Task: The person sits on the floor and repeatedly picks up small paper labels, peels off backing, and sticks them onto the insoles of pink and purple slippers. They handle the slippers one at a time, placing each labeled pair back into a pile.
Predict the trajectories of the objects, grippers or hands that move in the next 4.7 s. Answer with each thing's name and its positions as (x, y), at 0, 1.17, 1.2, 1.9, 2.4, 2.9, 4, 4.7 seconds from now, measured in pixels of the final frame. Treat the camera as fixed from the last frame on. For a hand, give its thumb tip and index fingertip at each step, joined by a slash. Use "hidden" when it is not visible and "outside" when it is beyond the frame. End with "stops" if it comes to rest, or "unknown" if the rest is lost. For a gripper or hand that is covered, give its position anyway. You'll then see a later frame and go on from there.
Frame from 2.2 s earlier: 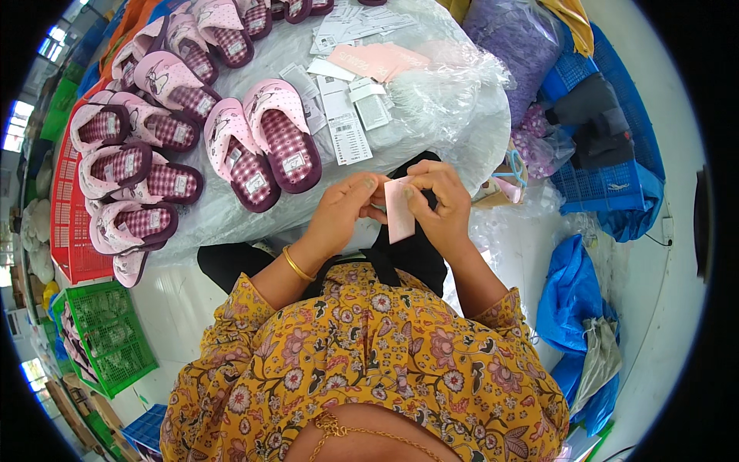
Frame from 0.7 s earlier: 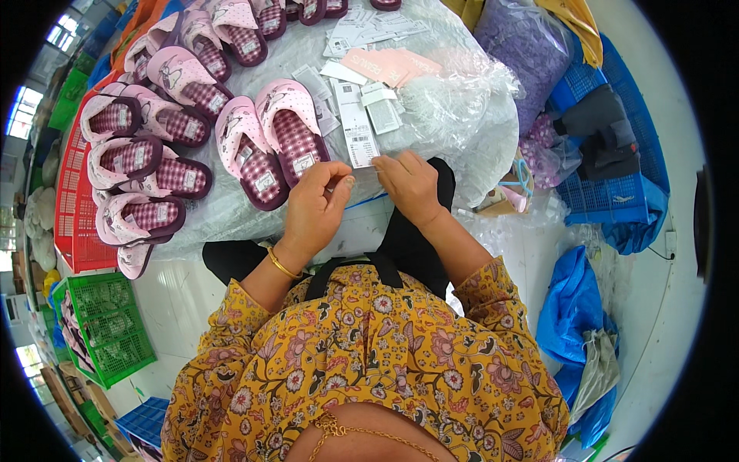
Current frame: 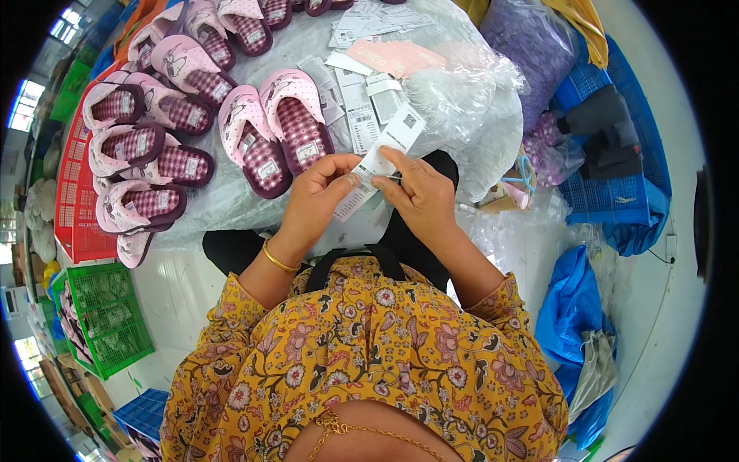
long white barcode label: (378, 163) (364, 181) (364, 182) (362, 183) (369, 192) (366, 209) (394, 184) (394, 183)
left hand: (353, 179)/(361, 165) (356, 163)/(358, 159) (357, 164)/(358, 159) (358, 162)/(358, 156) (369, 170)/(368, 163) (371, 181)/(373, 179) (304, 76)/(295, 67) (309, 74)/(305, 67)
right hand: (379, 184)/(385, 151) (386, 172)/(395, 162) (386, 170)/(393, 163) (395, 162)/(401, 155) (391, 170)/(394, 162) (385, 186)/(386, 178) (393, 166)/(394, 162) (394, 171)/(396, 168)

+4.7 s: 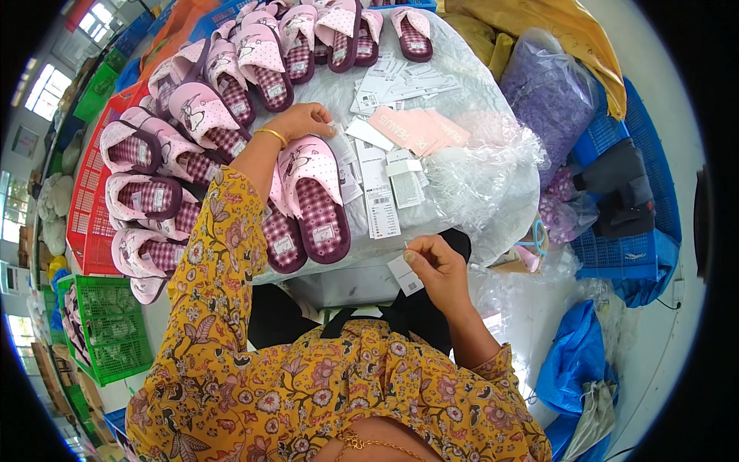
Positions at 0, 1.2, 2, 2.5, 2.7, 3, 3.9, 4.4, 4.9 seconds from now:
long white barcode label: (405, 274) (362, 271) (374, 275) (387, 271) (396, 266) (400, 263) (385, 262) (386, 262) (378, 268)
small white paper tag: (337, 134) (371, 192) (379, 225) (371, 261) (384, 255) (389, 260) hidden hidden hidden
small white QR code tag: hidden hidden hidden (363, 101) (362, 100) (352, 97) (388, 160) (398, 179) (392, 229)
left hand: (330, 135)/(327, 126) (353, 192)/(361, 181) (364, 216)/(364, 215) (362, 105)/(349, 93) (363, 108)/(349, 99) (346, 97)/(340, 97) (361, 158)/(363, 159) (372, 185)/(372, 183) (374, 223)/(374, 222)
right hand: (407, 255)/(409, 251) (366, 207)/(379, 181) (381, 228)/(389, 207) (395, 224)/(395, 217) (404, 229)/(403, 223) (403, 231)/(402, 224) (387, 193)/(400, 168) (388, 204)/(396, 187) (385, 238)/(388, 219)

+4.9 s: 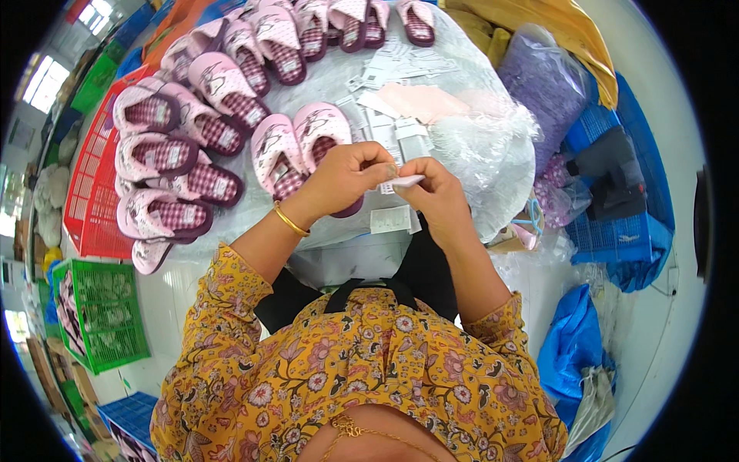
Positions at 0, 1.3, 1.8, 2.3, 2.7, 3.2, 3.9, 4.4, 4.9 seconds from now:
long white barcode label: (390, 219) (341, 240) (337, 233) (337, 233) (339, 232) (331, 231) stops
left hand: (389, 172)/(387, 174) (313, 162)/(318, 160) (313, 163)/(321, 160) (314, 163)/(322, 160) (317, 163)/(326, 159) (305, 153)/(310, 145) (289, 172)/(293, 166) (299, 175)/(307, 160) (303, 174)/(311, 159)
right hand: (398, 189)/(400, 173) (336, 189)/(338, 165) (338, 188)/(339, 166) (339, 188)/(339, 167) (329, 183)/(337, 163) (326, 160)/(330, 153) (315, 183)/(319, 173) (324, 179)/(325, 162) (326, 174)/(326, 157)

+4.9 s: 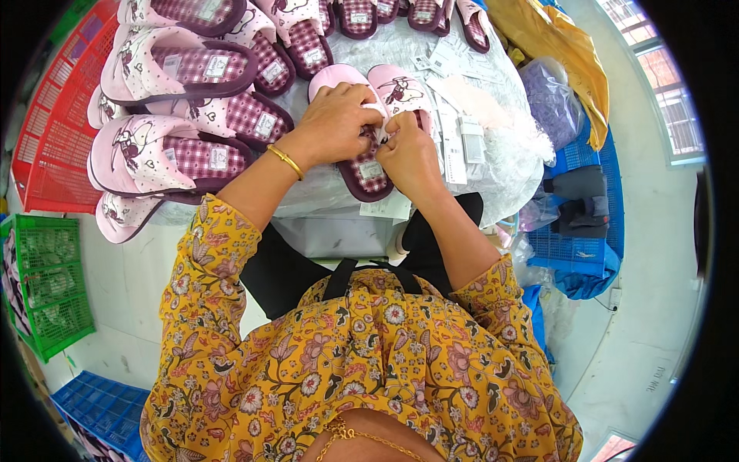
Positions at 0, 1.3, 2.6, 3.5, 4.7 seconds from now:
pair of pink slippers with plaid insoles: (375, 125) (378, 132) (391, 129) stops
left hand: (364, 139)/(376, 126) (354, 116)/(366, 111) (385, 135)/(384, 133) (384, 147)/(390, 143) (396, 153)/(397, 148)
right hand: (388, 146)/(394, 128) (407, 184)/(424, 178) (415, 167)/(419, 150) (410, 158)/(413, 155) (404, 159)/(402, 157)

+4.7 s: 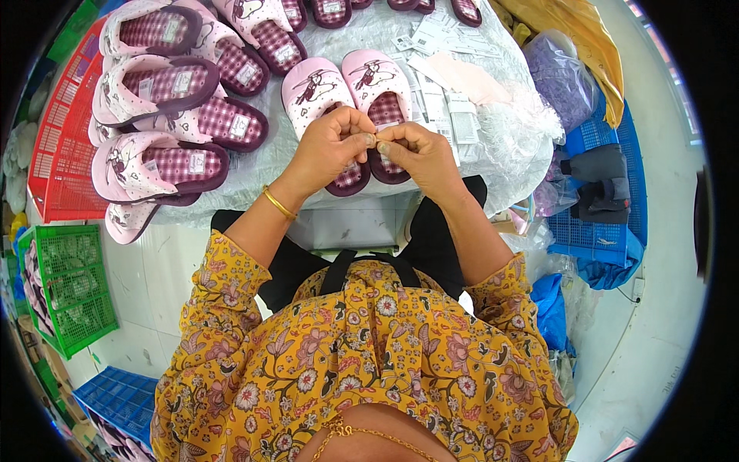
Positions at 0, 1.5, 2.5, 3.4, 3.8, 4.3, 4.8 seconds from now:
pair of pink slippers with plaid insoles: (154, 59) (154, 59) (154, 59) (283, 58) (327, 123) (339, 109) (339, 109)
left hand: (371, 139)/(372, 134) (304, 142)/(298, 133) (316, 136)/(311, 130) (302, 163)/(283, 151) (276, 144)/(270, 133) (287, 156)/(280, 144) (289, 156)/(284, 140)
right hand: (381, 145)/(381, 142) outside (233, 35)/(231, 9) (274, 39)/(282, 11) (345, 117)/(361, 88) (435, 76)/(447, 60) (447, 52)/(451, 59)

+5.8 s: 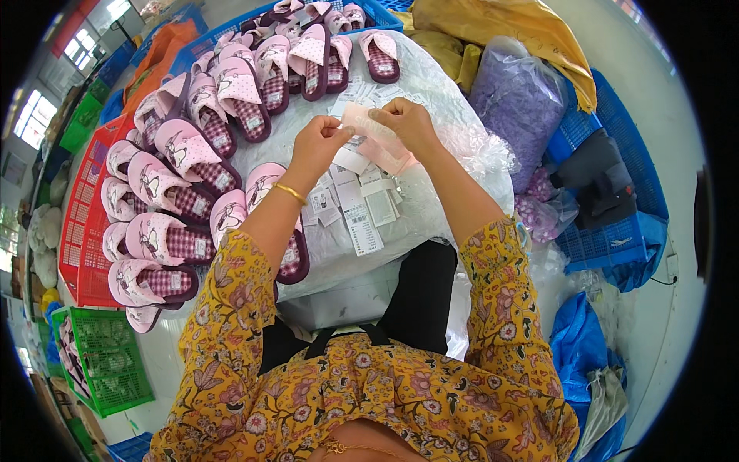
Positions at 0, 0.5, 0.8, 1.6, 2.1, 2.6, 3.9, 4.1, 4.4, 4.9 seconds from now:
pink paper hang tag: (365, 124) (354, 127) (345, 138) (344, 142) stops
pink paper hang tag: hidden (390, 128) (397, 117) (372, 132) (407, 163) (442, 196) (429, 237) (429, 241) (410, 273) (373, 314)
thin clear plastic tag fastener: hidden hidden hidden hidden (418, 229) hidden (417, 292) (423, 295) (422, 313) (401, 298)
left hand: (349, 130)/(339, 130) (337, 129)/(332, 138) (332, 135)/(322, 135) (347, 125)/(349, 126) (381, 141)/(379, 153) (431, 173)/(434, 181) (414, 244)/(414, 235) (415, 250)/(415, 245) (407, 268)/(406, 269) (389, 275)/(385, 269)
right hand: (371, 115)/(384, 121) (390, 109)/(400, 116) (404, 109)/(407, 108) (377, 121)/(388, 128) (426, 239)/(425, 230) (403, 285)/(403, 286) (423, 244)/(427, 232) (425, 249)/(429, 241) (412, 279)/(416, 271) (396, 280)/(396, 274)

